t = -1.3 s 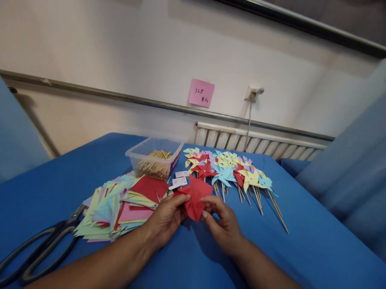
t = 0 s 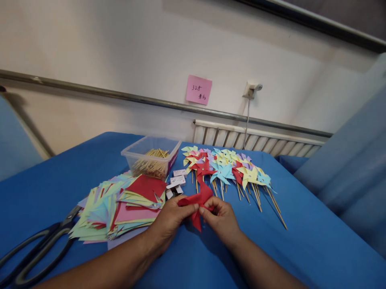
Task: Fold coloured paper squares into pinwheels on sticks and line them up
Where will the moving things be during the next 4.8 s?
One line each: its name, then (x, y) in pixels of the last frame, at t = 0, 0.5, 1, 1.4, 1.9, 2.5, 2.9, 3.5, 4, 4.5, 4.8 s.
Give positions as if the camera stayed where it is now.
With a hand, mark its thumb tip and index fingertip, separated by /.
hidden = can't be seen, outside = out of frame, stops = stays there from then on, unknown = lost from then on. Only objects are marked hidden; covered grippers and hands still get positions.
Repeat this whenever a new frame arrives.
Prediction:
red paper pinwheel: (198, 204) (200, 204) (197, 203) (198, 206) (199, 214) (203, 204) (198, 199) (193, 196) (193, 197) (195, 198) (196, 199)
left hand: (200, 204)/(200, 202) (201, 204)/(200, 204) (198, 203)/(199, 201) (197, 205)/(194, 199) (198, 213)/(198, 201) (203, 202)/(206, 197) (196, 196)/(198, 193) (190, 193)/(190, 193) (192, 194)/(191, 191) (195, 197)/(196, 195) (196, 199)/(198, 199)
right hand: (200, 210)/(205, 214) (201, 209)/(207, 215) (199, 208)/(202, 212) (208, 199)/(209, 192) (198, 211)/(202, 199) (206, 198)/(211, 195) (211, 196)/(211, 187) (203, 210)/(196, 204) (201, 212)/(195, 207) (201, 209)/(197, 212) (202, 205)/(203, 208)

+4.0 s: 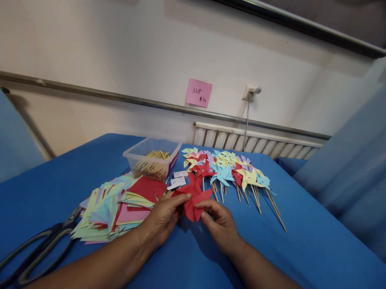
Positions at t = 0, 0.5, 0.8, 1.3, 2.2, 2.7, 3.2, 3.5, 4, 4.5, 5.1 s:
red paper pinwheel: (194, 198) (195, 199) (197, 200) (198, 202) (199, 202) (198, 203) (200, 208) (201, 212) (201, 218) (208, 242) (203, 260)
left hand: (193, 195)/(192, 192) (196, 198)/(196, 196) (197, 200)/(198, 200) (199, 202)/(199, 203) (200, 203)/(200, 203) (199, 203)/(200, 202) (202, 208)/(199, 210) (203, 212)/(197, 216) (202, 219)/(194, 224) (207, 244)/(211, 241) (199, 268)/(212, 256)
right hand: (201, 213)/(196, 208) (201, 210)/(198, 213) (202, 206)/(204, 209) (202, 206)/(206, 213) (202, 205)/(206, 213) (202, 205)/(209, 195) (202, 205)/(208, 195) (201, 212)/(205, 199) (200, 218)/(203, 205) (200, 204)/(197, 205) (179, 196)/(175, 195)

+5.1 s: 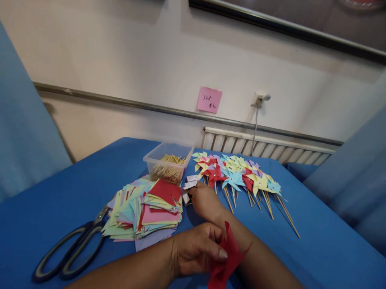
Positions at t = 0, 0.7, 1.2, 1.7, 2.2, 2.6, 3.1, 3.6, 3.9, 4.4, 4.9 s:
red paper pinwheel: (227, 257) (227, 255) (228, 255) (219, 217) (211, 201) (211, 202) (212, 202) (214, 203) stops
left hand: (226, 264)/(235, 254) (227, 263)/(236, 253) (228, 262)/(235, 253) (221, 213)/(221, 214) (211, 200)/(208, 207) (211, 200)/(207, 208) (213, 201)/(208, 208) (215, 205)/(209, 212) (219, 208)/(213, 214) (219, 209)/(214, 213) (218, 208)/(212, 214)

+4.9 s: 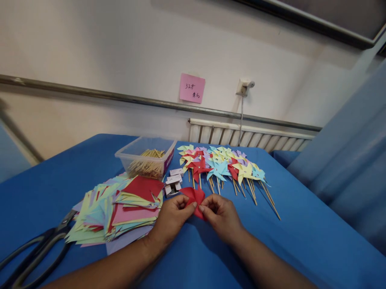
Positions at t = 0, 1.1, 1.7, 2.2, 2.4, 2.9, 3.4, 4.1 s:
left hand: (198, 203)/(191, 210) (197, 204)/(192, 209) (198, 203)/(199, 201) (197, 204)/(197, 204) (197, 205)/(198, 202) (197, 205)/(199, 200) (197, 205)/(197, 204) (198, 205)/(196, 208)
right hand: (202, 208)/(202, 211) (201, 205)/(203, 210) (201, 203)/(202, 207) (202, 204)/(202, 208) (202, 204)/(203, 209) (200, 202)/(204, 195) (200, 204)/(200, 200) (199, 203)/(198, 199)

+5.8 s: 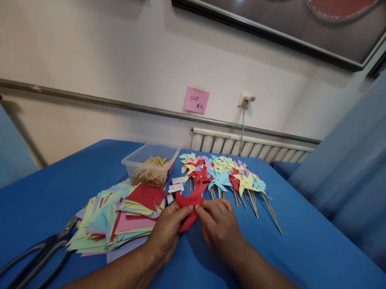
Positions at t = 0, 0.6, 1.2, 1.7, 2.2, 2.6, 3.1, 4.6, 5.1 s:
red paper pinwheel: (192, 205) (193, 209) (203, 229) (201, 226) (191, 204) stops
wooden stick: hidden hidden hidden hidden (200, 202) (203, 210) (199, 217) stops
left hand: (197, 207)/(198, 211) (199, 210)/(200, 214) (206, 229)/(201, 234) (207, 228)/(202, 232) (196, 206)/(194, 214) (194, 202)/(194, 207) stops

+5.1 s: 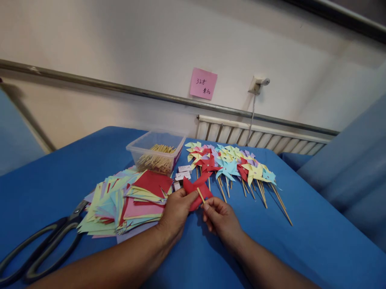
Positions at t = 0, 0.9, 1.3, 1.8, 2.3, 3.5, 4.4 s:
right hand: (203, 203)/(204, 210) (202, 204)/(204, 209) (205, 201)/(204, 209) (209, 198)/(204, 205) (206, 200)/(203, 208) (203, 202)/(204, 211) (203, 203)/(205, 211)

